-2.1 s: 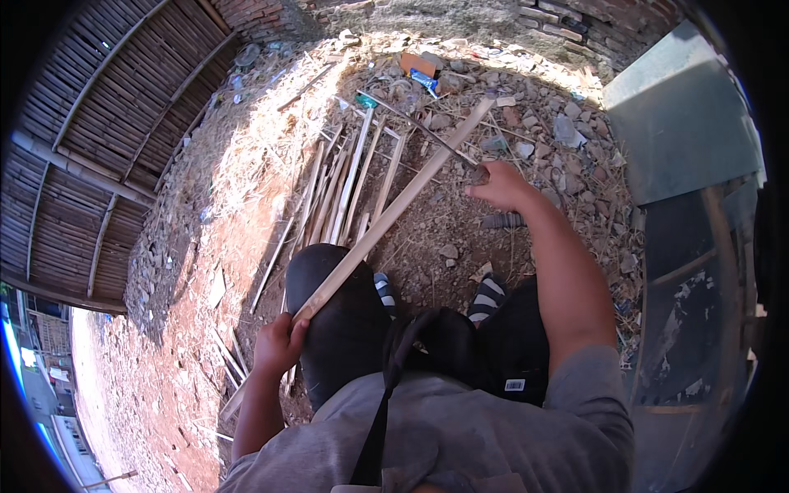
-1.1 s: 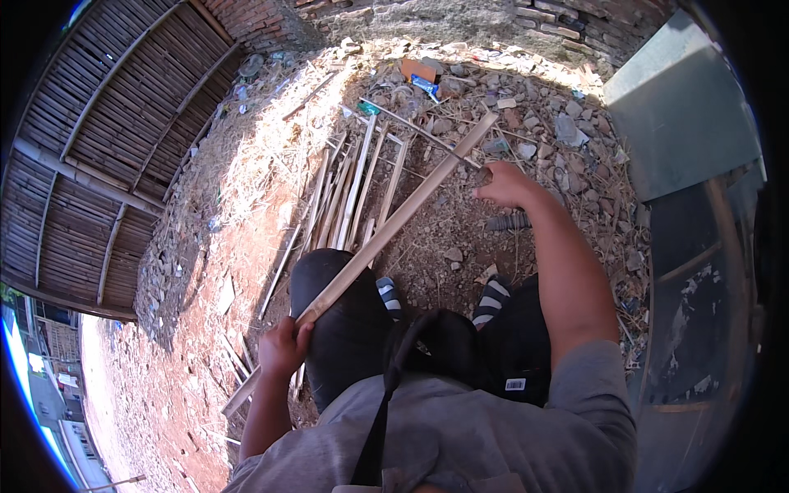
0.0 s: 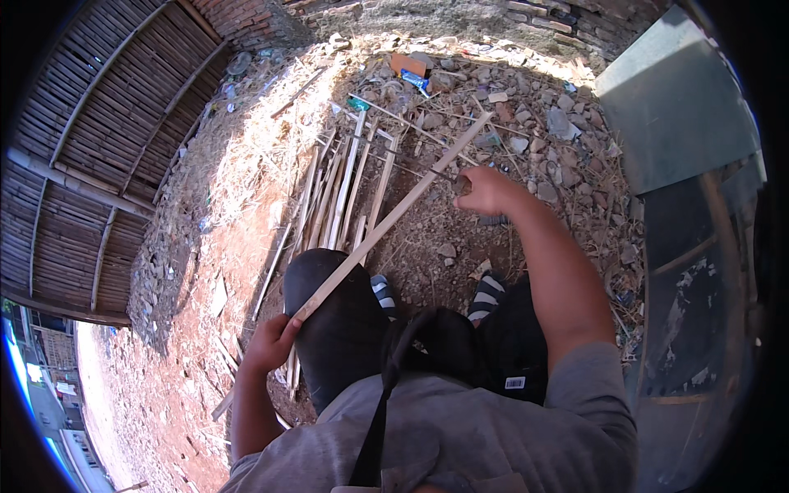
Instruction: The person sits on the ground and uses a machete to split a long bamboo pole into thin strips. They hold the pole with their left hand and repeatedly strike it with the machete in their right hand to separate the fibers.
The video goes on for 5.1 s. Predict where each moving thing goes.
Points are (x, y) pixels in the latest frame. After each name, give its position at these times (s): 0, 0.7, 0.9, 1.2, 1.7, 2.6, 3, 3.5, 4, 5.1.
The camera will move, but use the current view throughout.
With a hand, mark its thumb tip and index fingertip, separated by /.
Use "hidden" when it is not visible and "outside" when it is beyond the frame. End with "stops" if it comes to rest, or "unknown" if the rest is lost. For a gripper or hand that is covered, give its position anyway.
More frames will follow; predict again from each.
long bamboo strip: (367, 244) (358, 250) (360, 244) (358, 244) (361, 243) (363, 240) (362, 239) (358, 239) (354, 246) (351, 247)
machete with wooden handle: (413, 164) (365, 240) (411, 160) (367, 242) (367, 243) (377, 209) (441, 144) (452, 136) (395, 167) (394, 167)
left hand: (298, 320)/(290, 333) (295, 320)/(293, 334) (295, 319)/(294, 333) (295, 321)/(295, 335) (294, 321)/(292, 338) (298, 321)/(290, 335) (299, 321)/(288, 335) (301, 325)/(287, 335) (299, 338)/(287, 337) (300, 334)/(290, 343)
right hand: (455, 206)/(463, 193) (430, 236)/(436, 225) (449, 205)/(453, 195) (430, 247)/(427, 229) (433, 241)/(432, 227) (439, 234)/(443, 219) (470, 192)/(476, 178) (465, 181)/(475, 169) (452, 205)/(459, 188) (447, 218)/(450, 194)

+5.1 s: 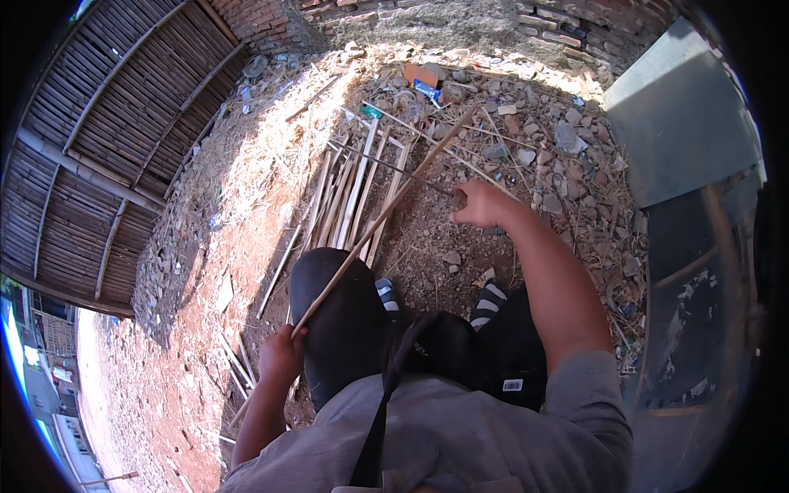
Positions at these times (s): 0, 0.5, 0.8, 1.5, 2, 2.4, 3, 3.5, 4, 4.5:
machete with wooden handle: (401, 171) (387, 190) (401, 171) (405, 169) (451, 150) (391, 196) (401, 162) (381, 178) (370, 208) (440, 136)
right hand: (451, 221)/(454, 199) (444, 223)/(449, 207) (453, 218)/(457, 199) (450, 214)/(458, 203) (469, 196)/(478, 183) (448, 222)/(453, 201) (458, 196)/(460, 184) (449, 203)/(447, 188) (453, 200)/(448, 184) (478, 180)/(475, 164)

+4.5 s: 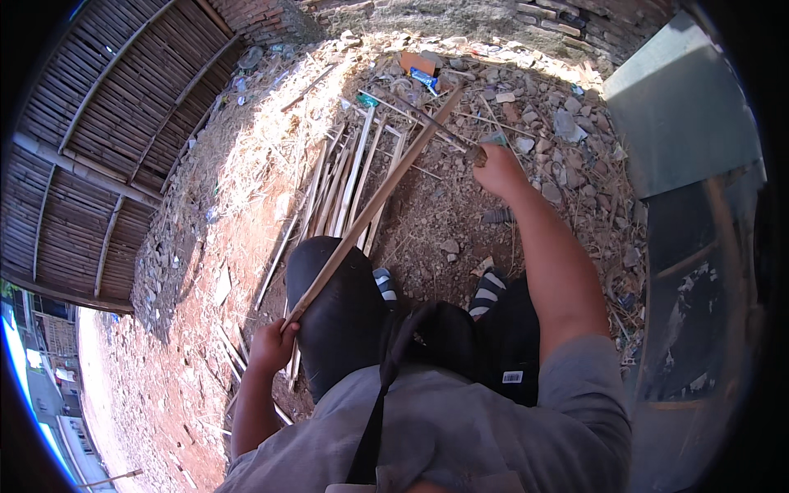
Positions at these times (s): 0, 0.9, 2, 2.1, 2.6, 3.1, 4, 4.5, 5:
long bamboo strip: (354, 233) (357, 241) (364, 237) (366, 237) (365, 232) (364, 250) (330, 275) (343, 265) (350, 260)
machete with wooden handle: (438, 126) (462, 115) (384, 182) (399, 170) (495, 79) (410, 117) (351, 185) (364, 177) (378, 154)
left hand: (297, 323)/(290, 332) (293, 327)/(285, 336) (294, 329)/(287, 337) (295, 329)/(287, 338) (300, 326)/(292, 333) (306, 322)/(293, 321) (316, 323)/(298, 312) (318, 315)/(303, 304) (325, 344)/(307, 315)
right hand: (476, 171)/(473, 154) (495, 161)/(494, 148) (463, 187)/(458, 173) (470, 183)/(467, 170) (494, 145)/(503, 142) (436, 186)/(447, 181) (392, 239)/(397, 232) (387, 233)/(389, 231) (390, 218)/(390, 215)

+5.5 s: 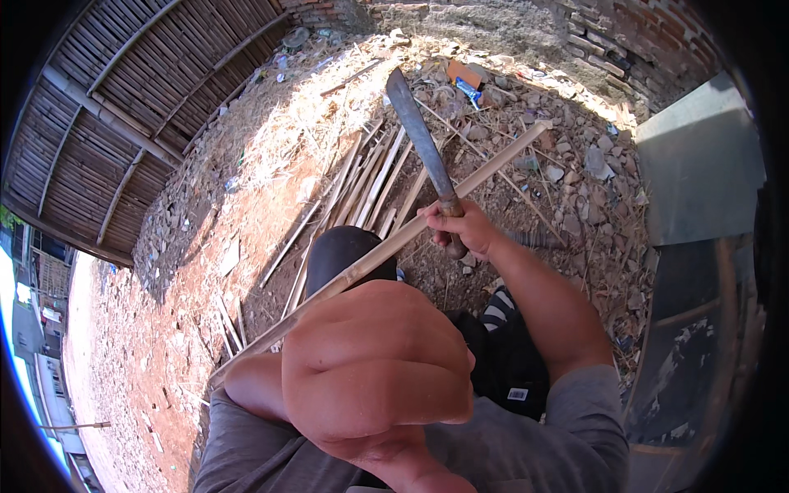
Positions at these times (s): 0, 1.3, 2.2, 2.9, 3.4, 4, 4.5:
long bamboo strip: (380, 254) (391, 245) (384, 237) stops
machete with wooden handle: (429, 155) (441, 137) (384, 209) (382, 208) (393, 203) (429, 164) (430, 163)
left hand: outside/(458, 404) (310, 327)/(290, 318) (322, 316)/(305, 324) (320, 314)/(305, 324) (322, 316)/(308, 325) (316, 310)/(302, 320) (316, 310)/(304, 322)
right hand: (430, 221)/(428, 218) (442, 207)/(440, 203) (453, 233)/(452, 217) (448, 230)/(450, 220) (458, 225)/(457, 209) (470, 209)/(476, 200) (472, 207)/(474, 194)

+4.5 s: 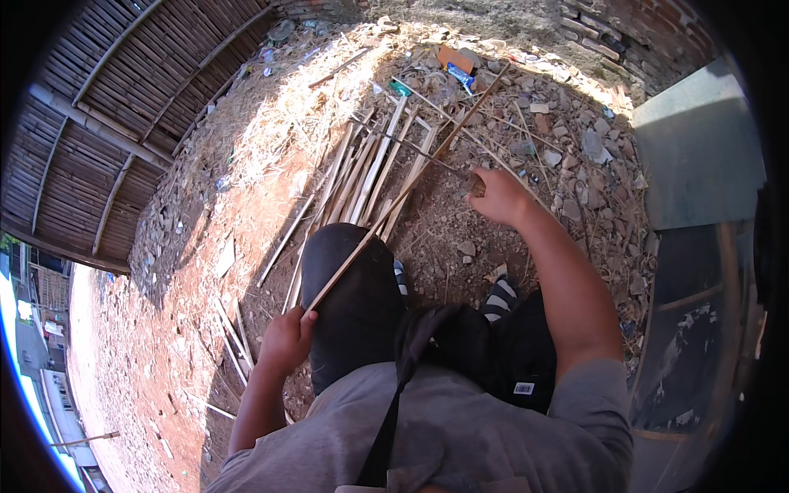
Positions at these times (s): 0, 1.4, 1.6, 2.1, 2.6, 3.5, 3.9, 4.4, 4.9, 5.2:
machete with wooden handle: (422, 153) (407, 178) (383, 209) (397, 200) (386, 194) (386, 210) (377, 204) (376, 223) (398, 180) (383, 212)
right hand: (468, 197)/(469, 183) (469, 207)/(470, 198) (456, 221)/(456, 210) (460, 223)/(460, 213) (455, 218)/(455, 210) (460, 222)/(456, 206) (446, 223)/(450, 212) (448, 224)/(448, 211) (457, 209)/(461, 199) (453, 224)/(461, 211)

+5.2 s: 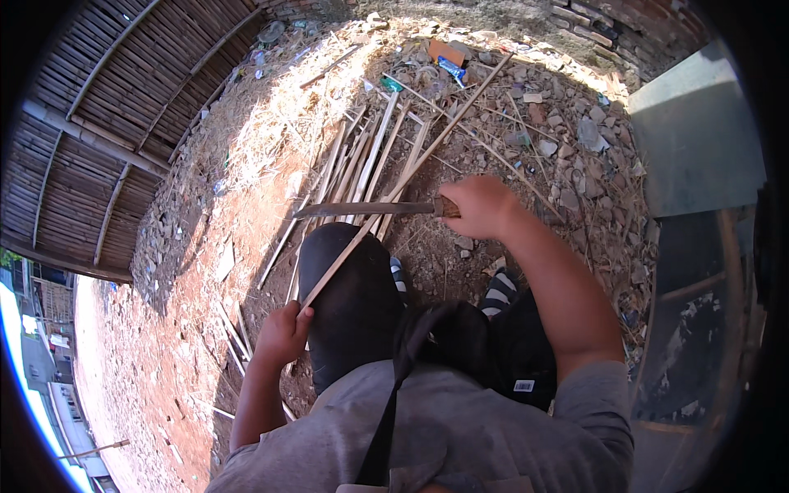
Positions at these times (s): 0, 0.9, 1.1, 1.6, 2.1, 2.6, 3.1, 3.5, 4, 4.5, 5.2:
machete with wooden handle: (378, 208) (374, 211) (404, 164) (415, 146) (411, 157) (396, 174) (370, 208) (385, 180) (377, 197) (379, 210) (394, 178)
right hand: (450, 218)/(457, 205) (444, 223)/(446, 207) (459, 202)/(466, 190) (463, 196)/(467, 183) (466, 197)/(469, 186) (462, 206)/(464, 195) (445, 219)/(448, 207) (455, 205)/(456, 193) (450, 218)/(446, 196) (455, 219)/(457, 203) (462, 206)/(462, 200)

